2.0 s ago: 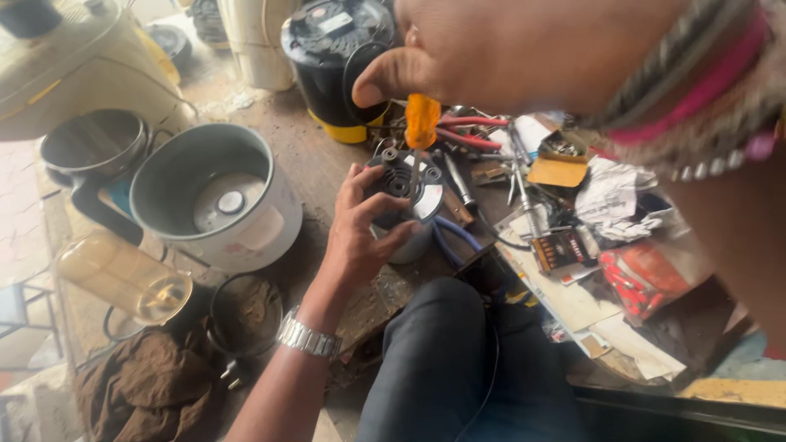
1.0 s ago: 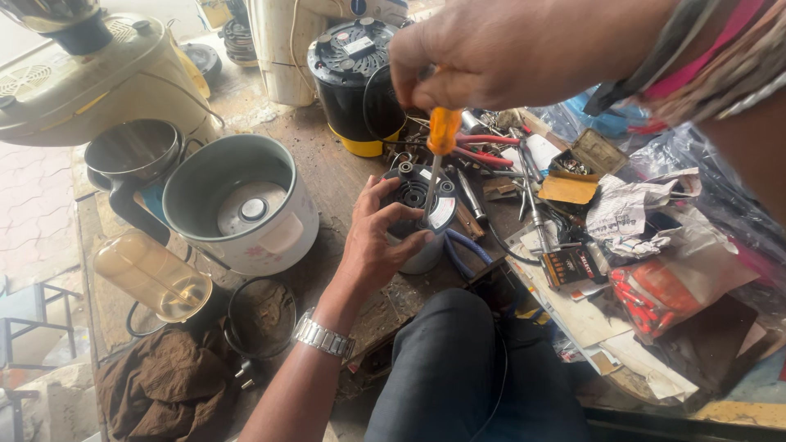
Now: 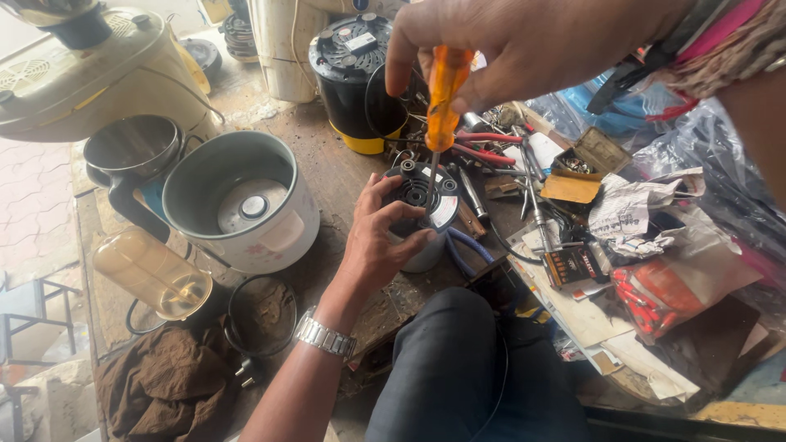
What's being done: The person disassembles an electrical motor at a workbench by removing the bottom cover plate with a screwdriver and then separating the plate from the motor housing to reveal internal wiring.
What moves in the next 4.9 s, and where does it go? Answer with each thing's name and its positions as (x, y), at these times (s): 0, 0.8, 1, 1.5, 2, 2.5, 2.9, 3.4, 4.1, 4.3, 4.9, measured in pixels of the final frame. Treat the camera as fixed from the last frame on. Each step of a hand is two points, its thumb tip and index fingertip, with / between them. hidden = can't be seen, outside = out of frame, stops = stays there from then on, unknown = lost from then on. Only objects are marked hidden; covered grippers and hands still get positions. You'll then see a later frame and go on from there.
right hand: (417, 107)/(387, 71) (433, 102)/(420, 93) (423, 123)/(419, 94) (414, 99)/(425, 79) (422, 101)/(423, 81) (422, 132)/(405, 104) (407, 115)/(397, 91) (394, 112)/(380, 81) (421, 87)/(463, 76) (413, 104)/(416, 81) (441, 123)/(426, 71)

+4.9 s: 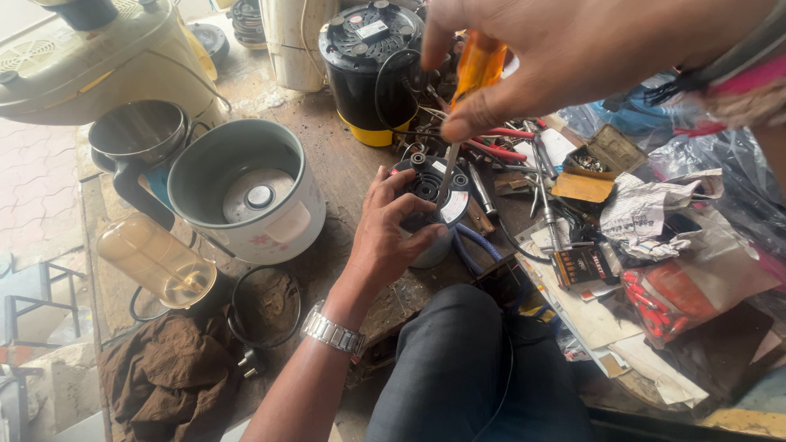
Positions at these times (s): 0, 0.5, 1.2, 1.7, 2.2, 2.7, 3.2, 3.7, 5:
orange-handled screwdriver: (464, 118) (475, 121) (457, 101) (416, 87) (408, 92) (396, 105) stops
left hand: (441, 236)/(432, 214) (441, 236)/(433, 214) (442, 227)/(385, 166) (445, 234)/(385, 168) (448, 236)/(397, 174) (445, 234)/(391, 173) (439, 234)/(391, 173) (443, 235)/(386, 175) outside/(385, 9)
right hand: (459, 120)/(445, 65) (451, 85)/(476, 69) (446, 64)/(439, 13) (407, 54)/(414, 7) (395, 60)/outside (373, 81)/(391, 39) outside/(339, 4) (362, 1)/(340, 52) (383, 176)/(370, 174)

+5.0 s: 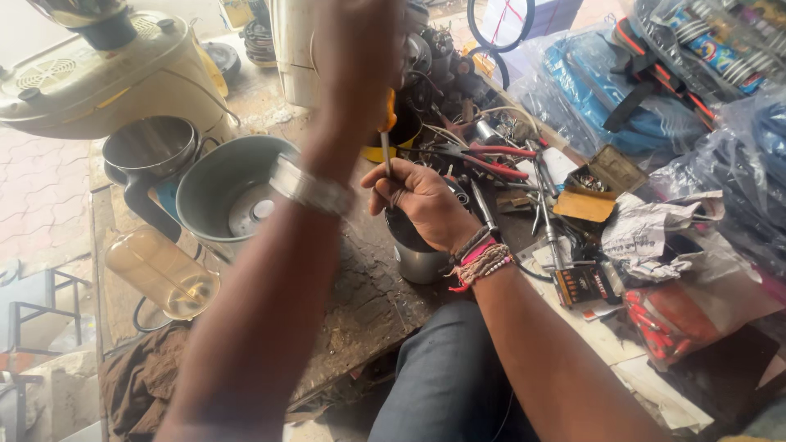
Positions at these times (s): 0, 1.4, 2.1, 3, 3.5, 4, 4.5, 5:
orange-handled screwdriver: (387, 120) (390, 123) hidden (389, 139) (388, 124) (393, 98) (401, 101) (389, 100)
left hand: outside/(380, 29) (408, 2)/(396, 66) outside/(415, 31) (429, 19)/outside (426, 49)/outside (415, 79)/outside (416, 84)/outside (416, 66)/outside

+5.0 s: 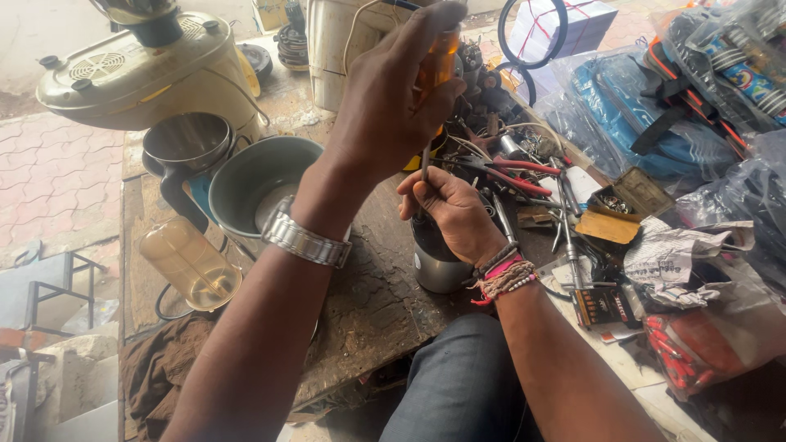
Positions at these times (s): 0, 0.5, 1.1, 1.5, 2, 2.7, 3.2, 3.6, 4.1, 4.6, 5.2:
left hand: (463, 83)/(457, 14) (465, 91)/(465, 8) (459, 93)/(465, 14) (465, 99)/(463, 23) (467, 94)/(463, 13) (466, 104)/(479, 18) (458, 105)/(458, 19) (461, 104)/(461, 25) (459, 100)/(465, 15) (461, 96)/(455, 17) (470, 95)/(452, 15)

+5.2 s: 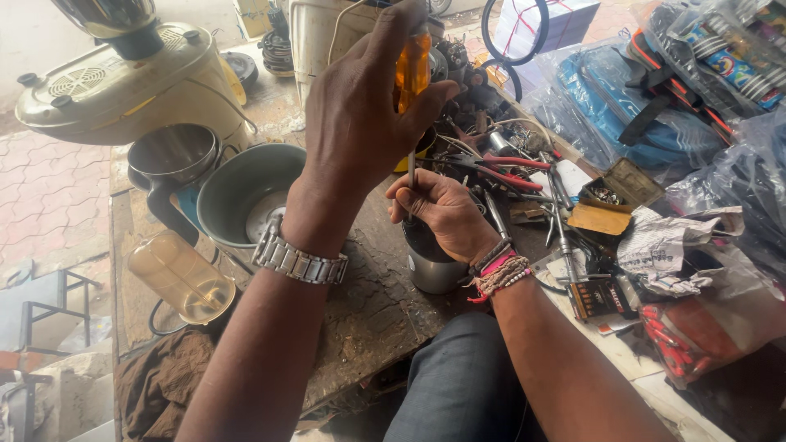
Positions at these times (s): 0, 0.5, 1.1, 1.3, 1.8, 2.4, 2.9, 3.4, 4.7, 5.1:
orange-handled screwdriver: (411, 113) (421, 112) (417, 124) (406, 113) (412, 106) (411, 108) (419, 116) (436, 114) (533, 112) (540, 119)
left hand: (448, 93)/(424, 13) (443, 93)/(465, 33) (437, 83)/(437, 11) (441, 88)/(432, 23) (435, 90)/(437, 20) (444, 85)/outside (458, 94)/(433, 10) (447, 106)/(384, 28) (401, 206)/(392, 215) (373, 246)/(364, 251)
right hand: (400, 193)/(391, 197) (402, 192)/(394, 197) (400, 193)/(391, 196) (398, 194)/(391, 198) (398, 195)/(390, 198) (399, 195)/(391, 196) (396, 198)/(391, 199) (399, 193)/(398, 193) (477, 180)/(479, 177) (482, 185)/(484, 182)

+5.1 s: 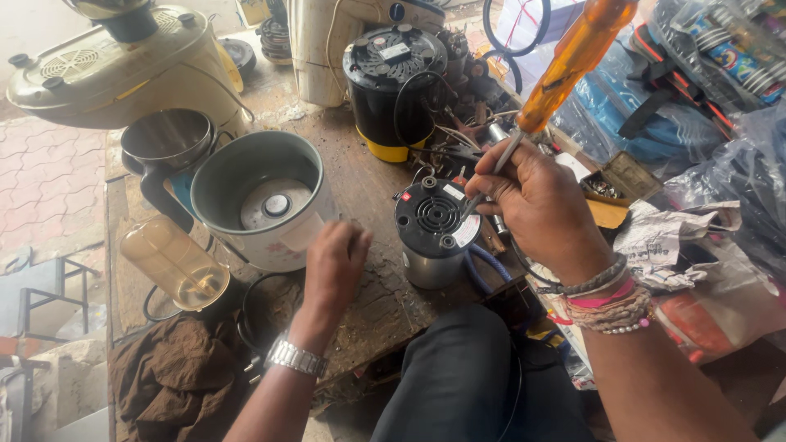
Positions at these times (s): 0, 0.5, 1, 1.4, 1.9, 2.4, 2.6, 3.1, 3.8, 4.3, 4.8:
orange-handled screwdriver: (539, 110) (531, 117) (517, 123) (521, 124) (519, 124) (533, 112) (561, 88) (528, 116) (571, 127) (567, 127) (556, 133)
small steel motor housing with black vented cover: (436, 232) (436, 232) (436, 232) (436, 232) (436, 232) (436, 232) (442, 234) (457, 247) (451, 241) (443, 245) (444, 249)
left hand: (370, 238)/(361, 243) (409, 255)/(397, 235) (453, 250)/(449, 234) (453, 243)/(439, 224) (362, 280)/(351, 271) (421, 238)/(395, 195) (466, 246)/(409, 169) (482, 291)/(437, 198) (473, 274)/(426, 187) (472, 219)/(476, 194) (479, 212)/(471, 202)
right hand: (479, 177)/(481, 174) (478, 184)/(479, 182) (473, 193)/(476, 191) (474, 192)/(477, 190) (475, 192)/(479, 188) (486, 173)/(488, 171) (504, 148)/(506, 146) (490, 182)/(492, 176) (498, 188)/(502, 182) (502, 187)/(506, 181) (493, 188)/(501, 183)

